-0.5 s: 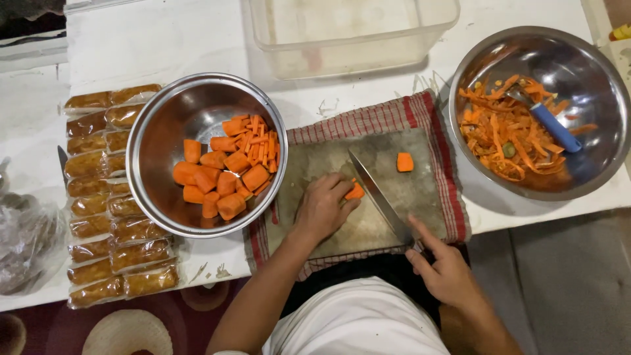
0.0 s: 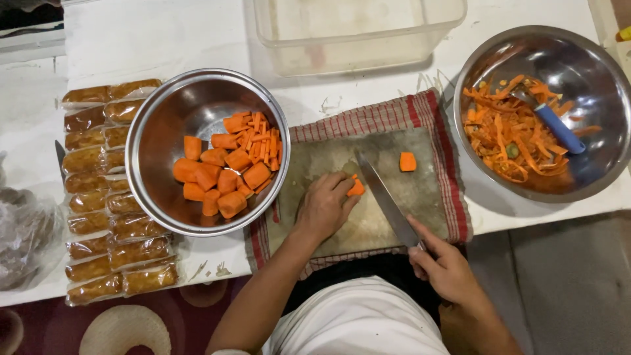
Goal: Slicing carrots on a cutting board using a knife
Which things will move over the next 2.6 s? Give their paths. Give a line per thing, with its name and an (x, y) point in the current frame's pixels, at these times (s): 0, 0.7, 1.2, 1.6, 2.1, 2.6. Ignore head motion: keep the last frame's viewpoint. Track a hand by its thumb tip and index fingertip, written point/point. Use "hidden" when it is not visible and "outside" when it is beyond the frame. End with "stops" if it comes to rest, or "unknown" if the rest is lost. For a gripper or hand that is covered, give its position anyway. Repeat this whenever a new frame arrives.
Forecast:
large kitchen knife: (399, 221) (401, 241) (387, 238) (364, 227) (413, 206) (483, 203)
bunch of sliced carrot sticks: (355, 186) (356, 187) (355, 185) (300, 160) hidden hidden
left hand: (358, 196)/(354, 182) (360, 194)/(357, 188) (359, 191)/(356, 186) (306, 169)/(300, 164) (245, 134)/(247, 129) (396, 180)/(395, 168)
right hand: (413, 250)/(409, 216) (417, 264)/(410, 232) (403, 260)/(397, 228) (383, 252)/(376, 207) (434, 241)/(432, 199) (487, 247)/(505, 204)

